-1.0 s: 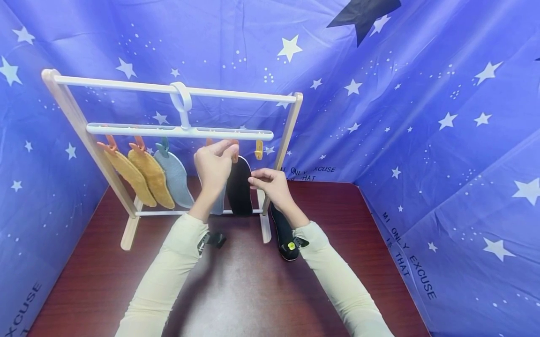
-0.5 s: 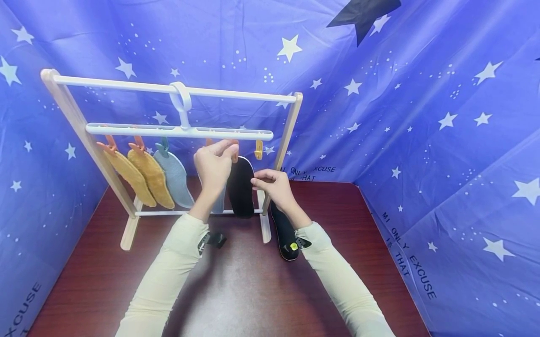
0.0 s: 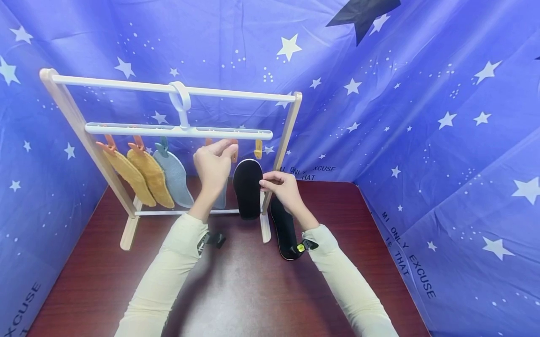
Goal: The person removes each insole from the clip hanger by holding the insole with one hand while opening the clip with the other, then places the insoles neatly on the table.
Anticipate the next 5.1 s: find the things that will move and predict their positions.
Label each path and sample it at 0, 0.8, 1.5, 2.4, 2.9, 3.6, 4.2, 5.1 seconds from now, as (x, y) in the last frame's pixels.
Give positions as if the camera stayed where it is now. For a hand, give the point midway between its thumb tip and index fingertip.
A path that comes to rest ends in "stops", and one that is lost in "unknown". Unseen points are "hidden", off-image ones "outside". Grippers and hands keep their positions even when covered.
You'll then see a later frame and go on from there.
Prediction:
black insole: (248, 189) (267, 188) (279, 192) (286, 202) (286, 214) (284, 220) (284, 222) (285, 224)
right hand: (268, 181) (285, 178) (298, 180) (304, 189) (303, 199) (300, 205) (299, 206) (300, 210)

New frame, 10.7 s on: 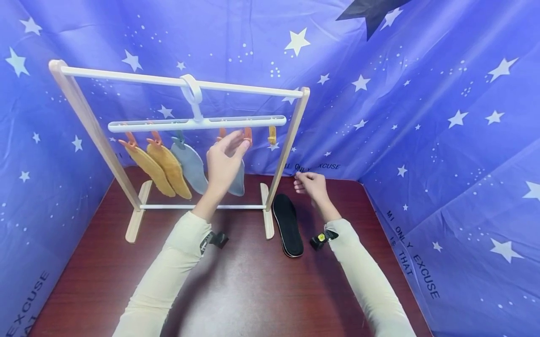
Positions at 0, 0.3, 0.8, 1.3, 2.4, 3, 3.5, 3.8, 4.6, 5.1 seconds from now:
light blue insole: (238, 177) (238, 177) (238, 177) (238, 177) (223, 173) (221, 177) (223, 179) stops
left hand: (252, 136) (242, 136) (217, 135) (227, 135) stops
right hand: (302, 175) (299, 163) (271, 161) (254, 164) (245, 169) (244, 171) (245, 171) stops

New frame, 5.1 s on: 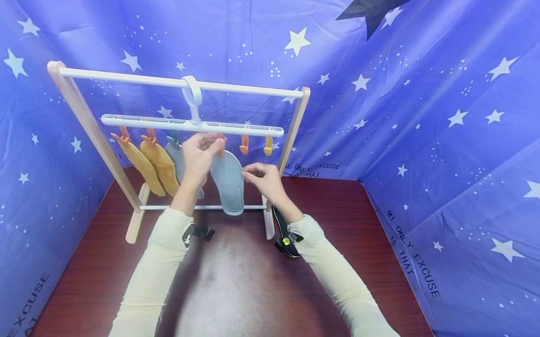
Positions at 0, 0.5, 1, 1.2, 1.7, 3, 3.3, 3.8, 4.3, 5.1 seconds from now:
light blue insole: (229, 183) (230, 184) (239, 188) (243, 188) (257, 190) (293, 197) (294, 202) (293, 210) (292, 215) (291, 218)
right hand: (249, 173) (251, 175) (260, 177) (264, 178) (278, 179) (314, 184) (314, 188) (312, 195) (311, 199) (308, 202)

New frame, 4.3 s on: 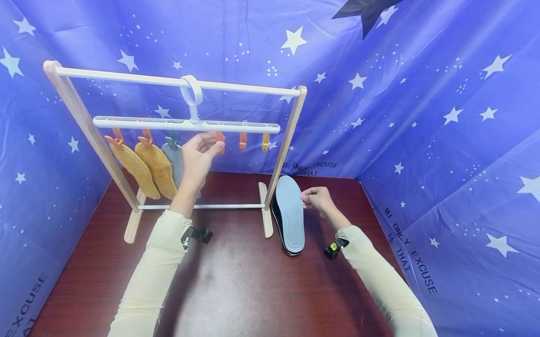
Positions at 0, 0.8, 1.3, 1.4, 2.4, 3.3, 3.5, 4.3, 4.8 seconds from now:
light blue insole: (290, 213) (289, 217) (288, 219) (288, 219) (287, 223) stops
right hand: (309, 197) (306, 201) (305, 202) (305, 203) (302, 208) stops

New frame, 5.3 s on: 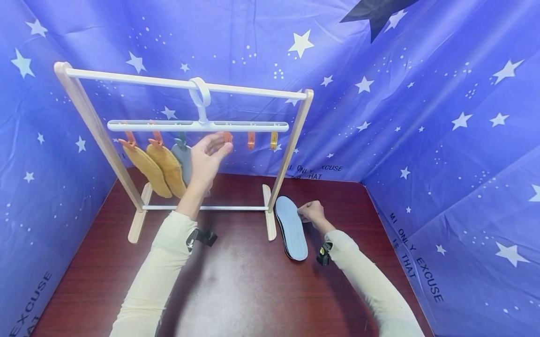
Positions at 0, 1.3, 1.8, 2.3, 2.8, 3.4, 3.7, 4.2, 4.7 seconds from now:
light blue insole: (185, 164) (185, 164) (185, 164) (185, 164) (185, 164) (185, 164) (206, 175) stops
left hand: (236, 139) (236, 137) (181, 135) (192, 140) (192, 142) (193, 140) stops
right hand: (306, 212) (288, 186) (269, 177) (248, 172) (237, 170) (225, 165) stops

